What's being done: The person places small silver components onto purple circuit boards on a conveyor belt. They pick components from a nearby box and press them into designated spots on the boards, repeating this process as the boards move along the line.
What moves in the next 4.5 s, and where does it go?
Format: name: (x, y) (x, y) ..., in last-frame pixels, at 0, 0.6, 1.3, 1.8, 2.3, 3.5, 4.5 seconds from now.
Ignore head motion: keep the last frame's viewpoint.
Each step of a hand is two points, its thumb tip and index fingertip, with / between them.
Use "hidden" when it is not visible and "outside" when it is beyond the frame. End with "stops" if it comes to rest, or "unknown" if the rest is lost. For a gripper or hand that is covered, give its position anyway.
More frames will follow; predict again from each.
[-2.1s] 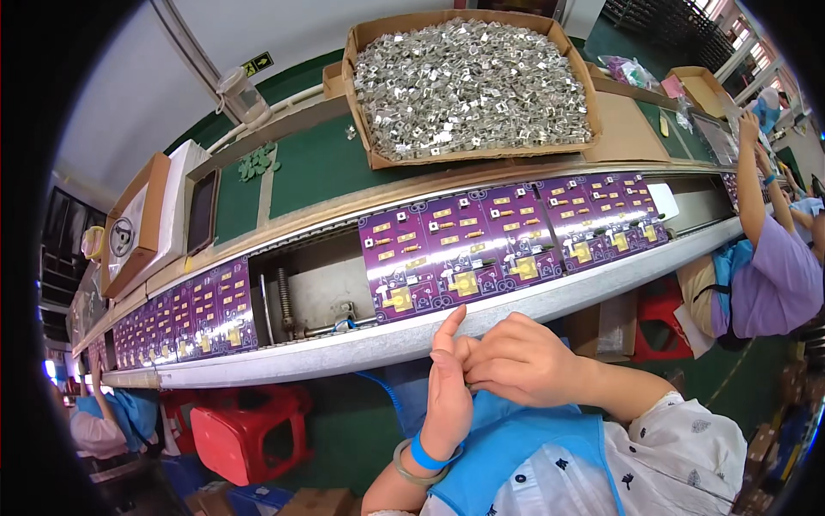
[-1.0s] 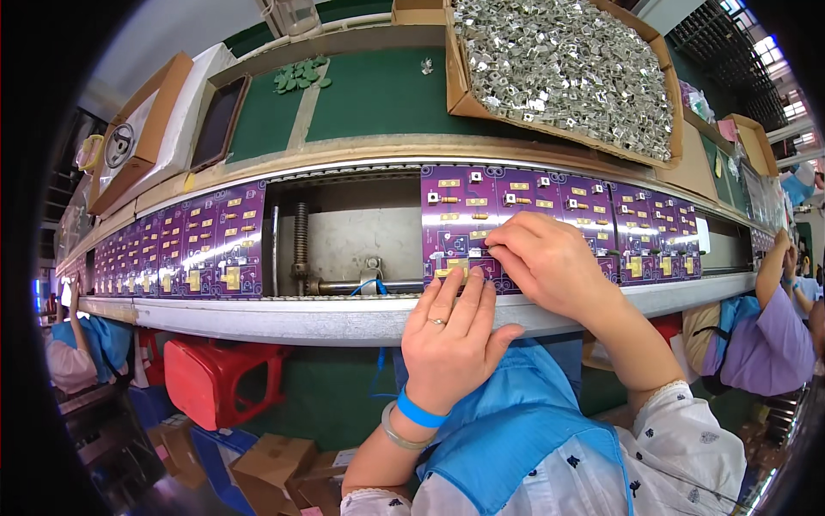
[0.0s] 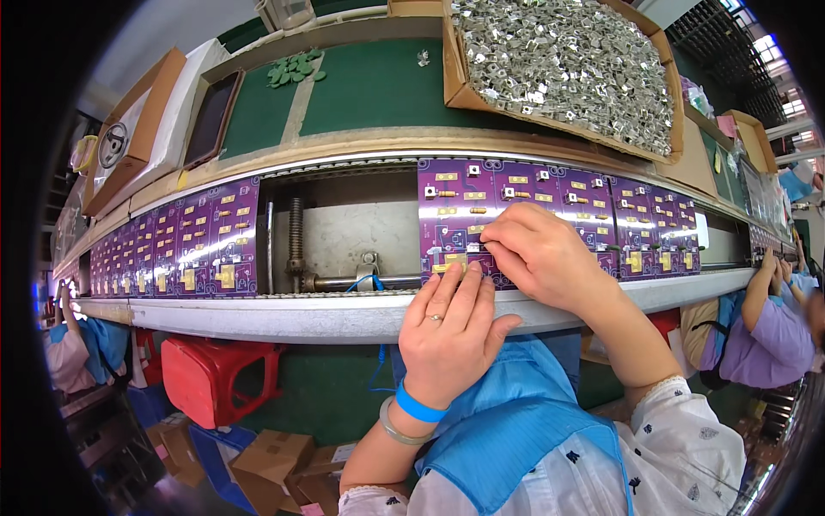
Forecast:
left hand: (516, 313)/(489, 281) (491, 310)/(476, 282) (465, 303)/(456, 272) (494, 306)/(476, 279) (445, 295)/(436, 268) (498, 288)/(480, 259) (482, 308)/(465, 271)
right hand: (496, 249)/(488, 236) (479, 265)/(475, 244) (456, 258)/(456, 242) (697, 234)/(707, 231) (697, 229)/(698, 223) (714, 236)/(715, 233) (746, 269)/(750, 265)

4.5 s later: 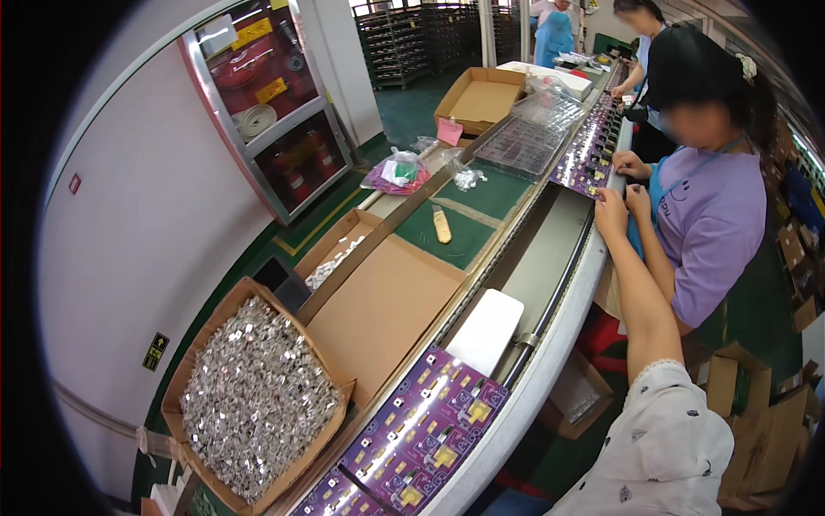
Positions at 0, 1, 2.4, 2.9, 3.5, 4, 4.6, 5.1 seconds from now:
right hand: (600, 200)/(597, 191) outside outside outside outside outside outside outside

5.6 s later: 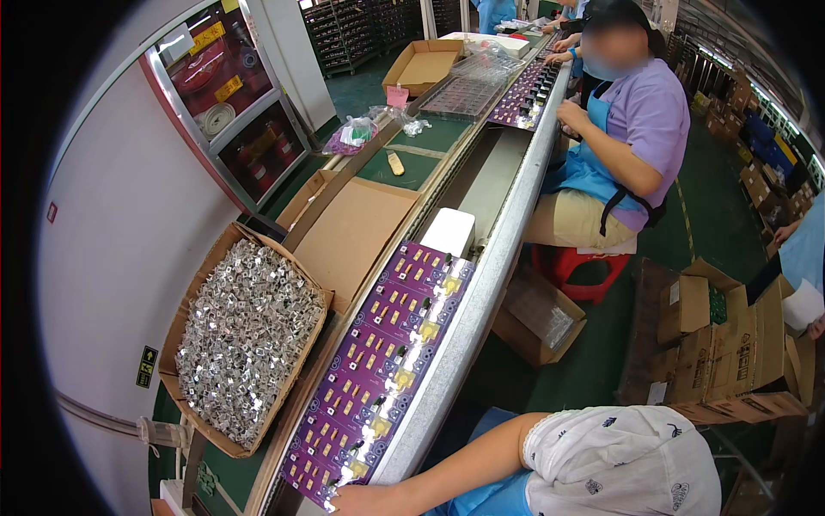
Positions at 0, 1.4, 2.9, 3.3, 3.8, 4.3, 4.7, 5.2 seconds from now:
purple circuit board panel: (347, 423) (347, 423) (417, 278) (437, 240) (445, 235) stops
purple circuit board panel: (415, 297) (415, 297) (475, 184) (486, 159) stops
left hand: outside outside outside outside outside (382, 515)/(359, 513) outside outside
right hand: outside outside (418, 374)/(427, 368) (437, 319)/(445, 314) (446, 301)/(455, 298) (427, 361)/(420, 354) (389, 410)/(383, 408) (391, 412)/(387, 409)

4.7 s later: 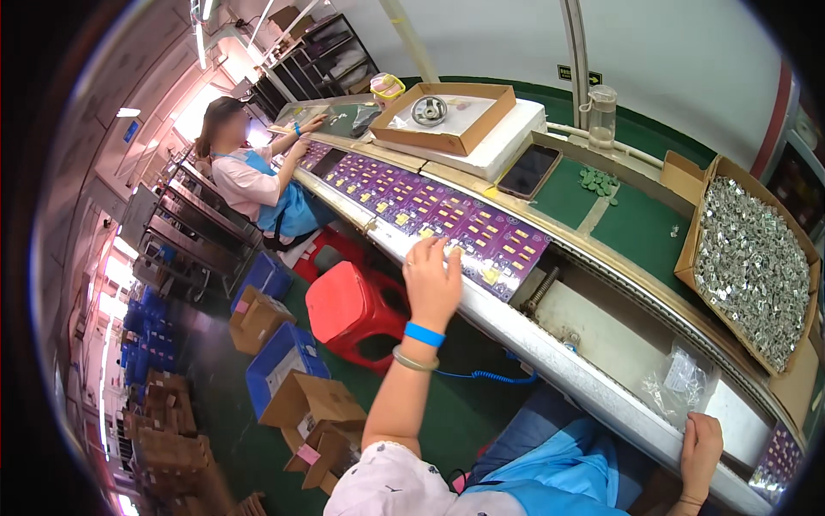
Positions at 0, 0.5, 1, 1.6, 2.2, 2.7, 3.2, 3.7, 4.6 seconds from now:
purple circuit board panel: (487, 245) (498, 251) (528, 274) (528, 274) (593, 315) (695, 396) stops
purple circuit board panel: (406, 205) (406, 205) (408, 196) (430, 210) (492, 244) (593, 309) stops
small silver metal terminal: hidden hidden hidden hidden hidden hidden hidden (736, 262) (751, 343)
left hand: (456, 254)/(444, 242) (470, 265)/(452, 258) (429, 226)/(419, 221) (452, 245)/(429, 243) (504, 295)/(485, 284) (604, 413)/(599, 379) (735, 271)/(731, 262) (738, 263)/(735, 257) (755, 339)/(753, 339)
right hand: (693, 426)/(694, 419) (691, 427)/(691, 421) (692, 427)/(692, 422) (690, 424)/(689, 420) (688, 426)/(690, 419) (747, 370)/(748, 362) (738, 308)/(738, 301) (756, 383)/(758, 372) (752, 387)/(759, 374)

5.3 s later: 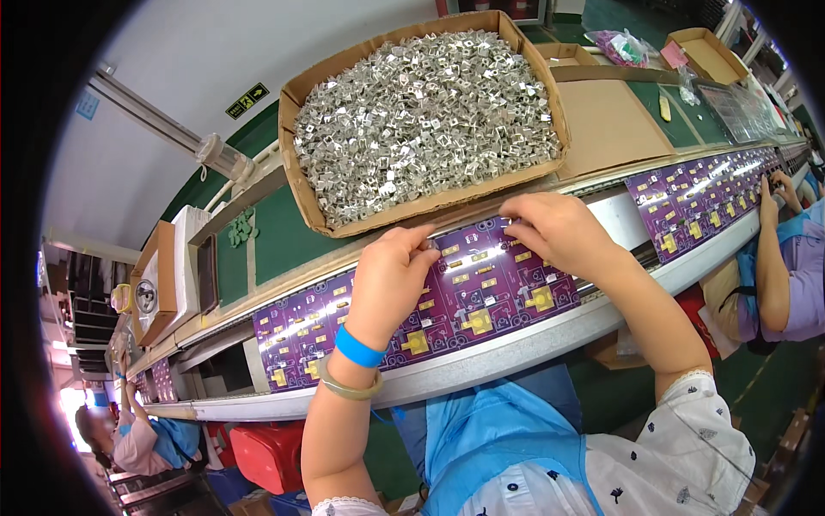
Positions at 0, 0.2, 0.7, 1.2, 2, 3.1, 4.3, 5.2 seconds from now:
small silver metal terminal: (507, 222) (497, 240) (498, 250) (499, 248) stops
small silver metal terminal: (429, 244) (437, 260) (438, 266) (440, 266) hidden (440, 268) stops
small silver metal terminal: hidden hidden hidden hidden (488, 165) (472, 236) (466, 239) (466, 239)
small silver metal terminal: hidden hidden hidden hidden (473, 165) (374, 294) hidden (388, 288)
small silver metal terminal: hidden hidden hidden hidden hidden hidden (455, 155) (439, 165)
small silver metal terminal: hidden hidden hidden hidden hidden hidden (427, 164) (310, 270)
left hand: (431, 252)/(433, 231) (433, 267)/(433, 252) (439, 275)/(438, 261) (444, 275)/(441, 264) (471, 172)/(458, 167) (372, 302)/(366, 290) (427, 183)/(421, 178) (309, 274)/(314, 256)
right hand: (511, 228)/(512, 219) (511, 246)/(506, 235) (511, 252)/(509, 245) (512, 252)/(506, 243) (497, 164)/(497, 155) (481, 243)/(477, 232) (459, 160)/(460, 152) (451, 168)/(444, 162)

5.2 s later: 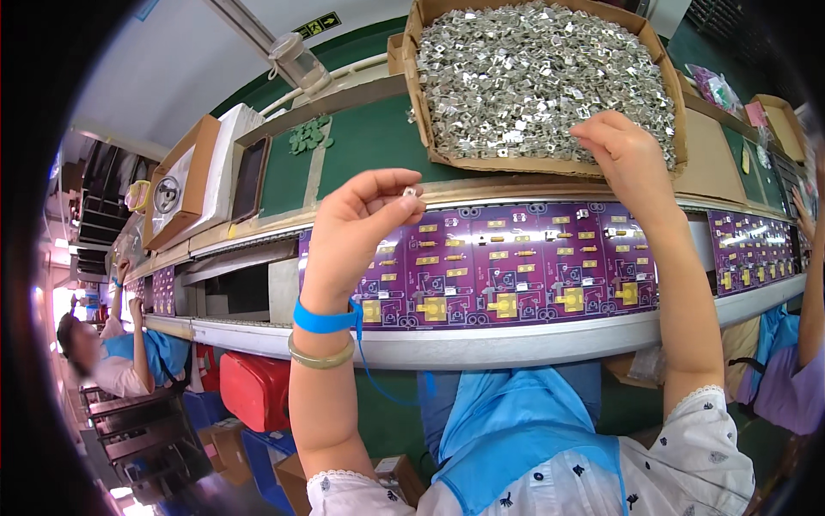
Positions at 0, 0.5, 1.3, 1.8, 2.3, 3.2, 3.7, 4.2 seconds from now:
small silver metal terminal: (574, 133) (516, 213) stops
small silver metal terminal: (411, 193) (409, 233) (415, 244) hidden hidden (417, 244) stops
small silver metal terminal: hidden hidden hidden (527, 130) (544, 142) (450, 220) stops
small silver metal terminal: hidden hidden hidden hidden (510, 112) (362, 173) (357, 249) (352, 248)
left hand: (408, 198)/(415, 180) (409, 242)/(411, 223) (411, 244)/(411, 232) (502, 110)/(493, 104) (505, 113)/(498, 107) (362, 182)/(366, 163) (352, 256)/(356, 239) (355, 253)/(356, 233)
right hand: (583, 140)/(577, 132) (532, 218)/(524, 212) (553, 146)/(550, 139) (534, 137)/(536, 131) (549, 149)/(543, 134) (460, 225)/(461, 217) (462, 227)/(451, 205) (502, 164)/(498, 151)

